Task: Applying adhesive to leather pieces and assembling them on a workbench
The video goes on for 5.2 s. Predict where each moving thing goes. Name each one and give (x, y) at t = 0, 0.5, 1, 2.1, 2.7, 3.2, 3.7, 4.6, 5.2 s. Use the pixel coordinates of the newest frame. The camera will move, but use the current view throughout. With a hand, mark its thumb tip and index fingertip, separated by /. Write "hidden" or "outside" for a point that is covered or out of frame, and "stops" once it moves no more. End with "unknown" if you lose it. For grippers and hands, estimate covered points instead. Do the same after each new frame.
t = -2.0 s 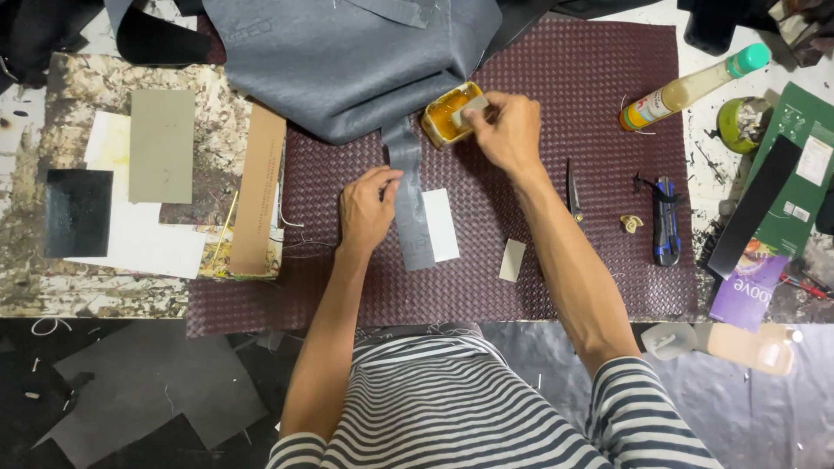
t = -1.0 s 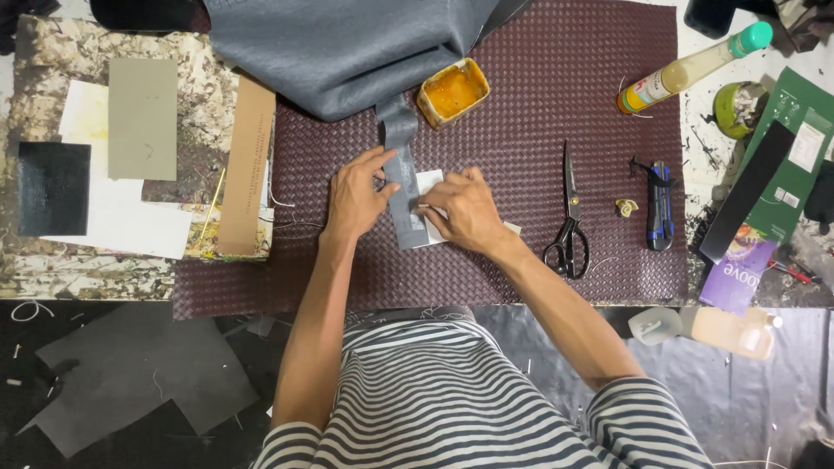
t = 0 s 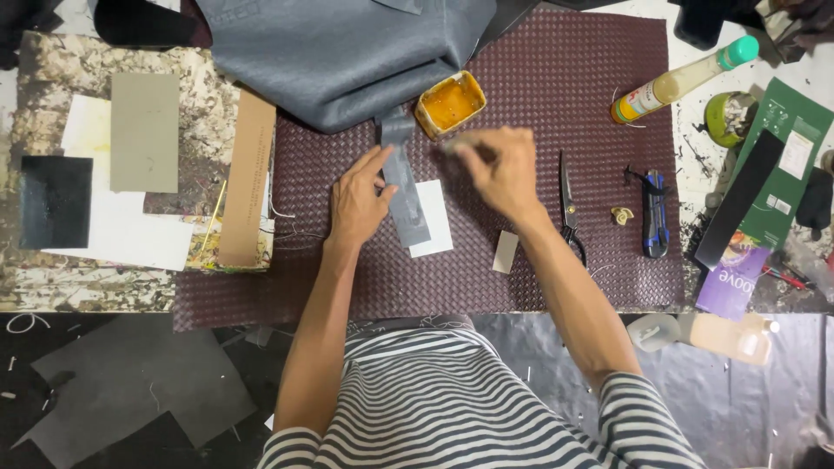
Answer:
small gray glue spreader: (455, 146) (478, 99) (425, 214) (432, 219) (475, 103) (444, 221) (431, 236) stops
left hand: (391, 188)/(391, 151) (393, 195)/(391, 163) (398, 203)/(395, 171) (397, 203)/(393, 171) (393, 208)/(396, 188) (411, 218)/(405, 191) stops
right hand: (452, 151)/(452, 148) (476, 99)/(476, 103) (422, 219)/(419, 215) (432, 227)/(429, 224) (473, 110)/(472, 110) (443, 226)/(441, 221) (426, 239)/(427, 238) (424, 236)/(427, 235) (429, 233)/(430, 232)

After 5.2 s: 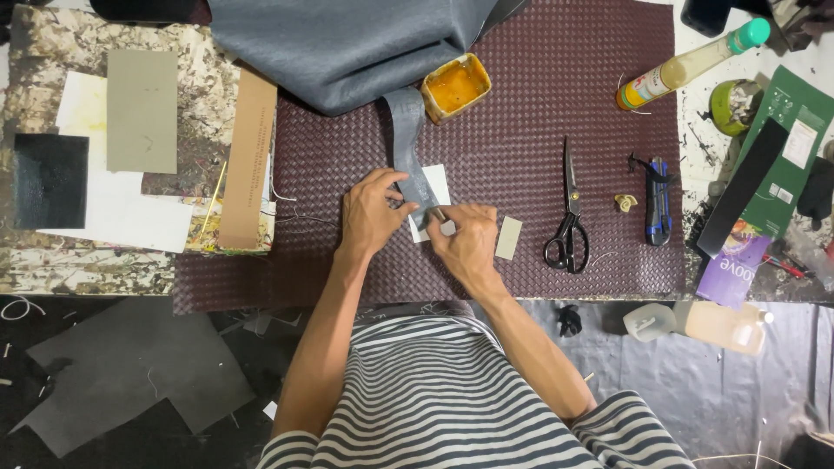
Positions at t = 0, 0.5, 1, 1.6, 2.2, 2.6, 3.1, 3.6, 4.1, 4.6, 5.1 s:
gray leather strip: (405, 156) (407, 156) (407, 157) (405, 157) (406, 159) (407, 161) (379, 107) outside outside stops
small gray glue spreader: (435, 219) (430, 226) (442, 222) (447, 215) (450, 209) (491, 199) (474, 219) (475, 222) (485, 214) (537, 218) (530, 215)
left hand: (414, 207)/(408, 178) (414, 207)/(409, 177) (413, 206)/(407, 176) (413, 207)/(408, 177) (414, 208)/(409, 178) (417, 195)/(408, 174) (376, 89)/(346, 23) outside outside (430, 216)/(408, 171) (425, 217)/(407, 171)
right hand: (433, 219)/(434, 217) (427, 228)/(429, 224) (435, 222)/(434, 222) (444, 216)/(448, 218) (443, 210)/(447, 210) (491, 201)/(491, 200) (473, 218)/(475, 216) (472, 218)/(475, 217) (487, 213)/(491, 207) (543, 222)/(552, 219) (531, 219)/(538, 218)

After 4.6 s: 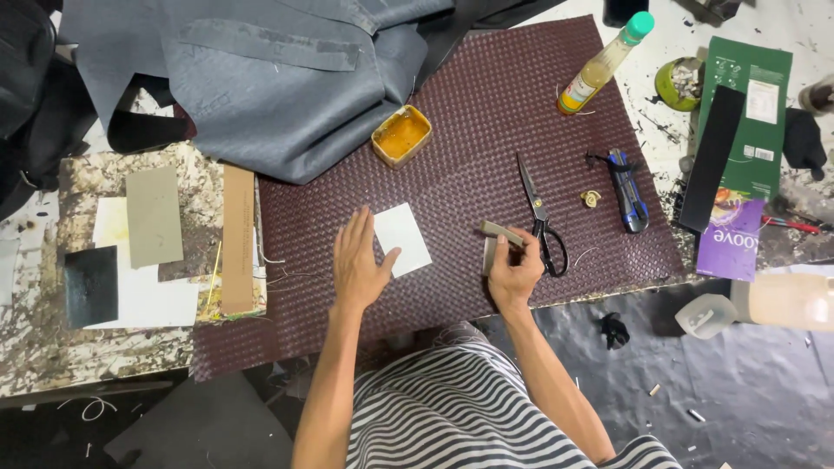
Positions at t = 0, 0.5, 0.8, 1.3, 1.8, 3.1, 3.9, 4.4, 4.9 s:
small gray glue spreader: (498, 232) (493, 230) (492, 230) (491, 233) (487, 224) (486, 227) (479, 228) (370, 230) (215, 224)
white rectangular card: (401, 240) (402, 241) (401, 242) (359, 245) (362, 272) (185, 268) stops
left hand: (399, 251)/(372, 216) (398, 254)/(375, 216) (397, 254)/(375, 216) (333, 254)/(332, 248) (332, 277)/(340, 281) (304, 313)/(298, 298) (364, 306)/(375, 300) (364, 309)/(374, 302) (362, 315)/(368, 304)
right hand: (505, 235)/(513, 230) (495, 234)/(501, 232) (494, 235)/(500, 232) (494, 236)/(499, 234) (503, 232)/(500, 226) (490, 236)/(498, 234) (485, 239)/(485, 238) (376, 241)/(374, 234) (264, 235)/(258, 216)

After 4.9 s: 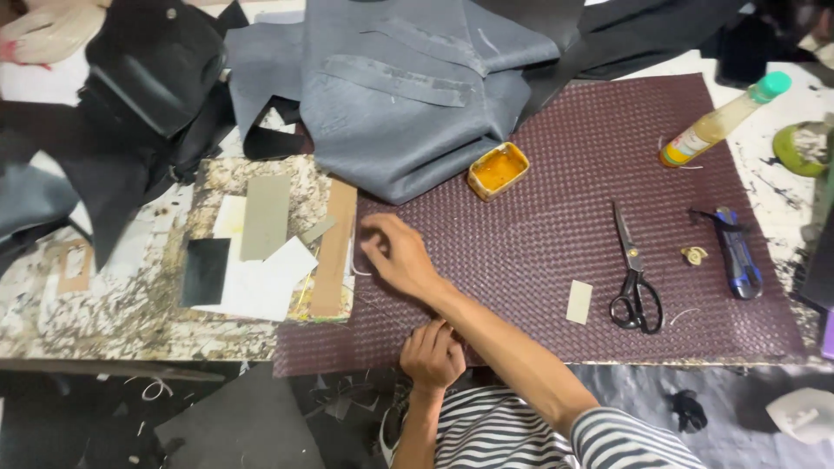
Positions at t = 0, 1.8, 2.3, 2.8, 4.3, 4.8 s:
black fabric piece: outside outside outside outside (536, 404) (589, 373)
right hand: (367, 245)/(365, 227) outside outside outside (591, 388)/(585, 387) (637, 329)/(637, 335)

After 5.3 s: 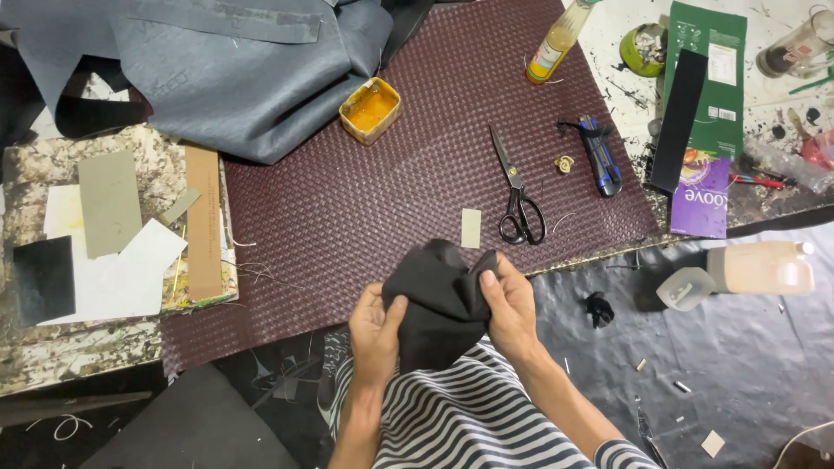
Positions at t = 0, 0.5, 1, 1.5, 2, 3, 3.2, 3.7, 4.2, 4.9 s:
black fabric piece: (437, 306) (394, 296) (452, 325) (422, 294) (425, 310) (417, 309) (394, 293) (367, 293) (388, 262) (382, 274)
left hand: (402, 297)/(400, 292) (442, 333)/(450, 297) (424, 305)/(445, 300) (306, 291)/(332, 293) (321, 319)/(320, 350) (394, 279)/(381, 312) (401, 268)/(384, 283) (376, 268)/(366, 273) (397, 247)/(387, 240) (366, 241)/(374, 251)
right hand: (486, 271)/(472, 273) (433, 302)/(428, 268) (484, 276)/(464, 281) (525, 245)/(523, 242) (513, 243)/(532, 270) (457, 252)/(465, 278) (423, 236)/(422, 247) (399, 257)/(414, 254) (417, 228)/(427, 234) (410, 236)/(408, 239)

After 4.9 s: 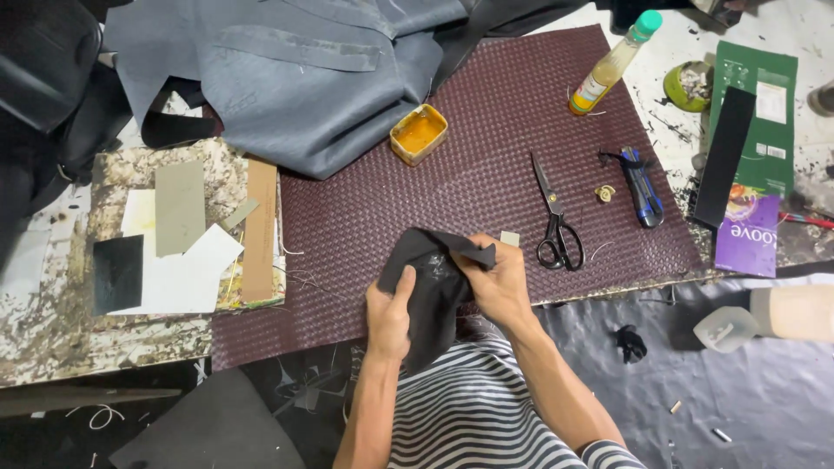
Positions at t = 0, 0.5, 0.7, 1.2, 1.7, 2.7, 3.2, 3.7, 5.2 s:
black fabric piece: (433, 287) (437, 286) (429, 286) (441, 296) (461, 294) (401, 275) (370, 311) (332, 291) hidden
left hand: (417, 255)/(424, 264) (419, 253)/(433, 255) (409, 279)/(408, 255) (398, 269)/(409, 284) (439, 277)/(443, 264) (380, 277)/(398, 273) (307, 325)/(322, 307) (275, 299)/(268, 345) (388, 272)/(380, 248)
right hand: (455, 253)/(454, 256) (445, 256)/(444, 267) (443, 261)/(449, 268) (465, 261)/(464, 272) (477, 285)/(467, 268) (474, 271)/(426, 283) (466, 274)/(470, 270) (455, 274)/(454, 277) (454, 277)/(453, 275)

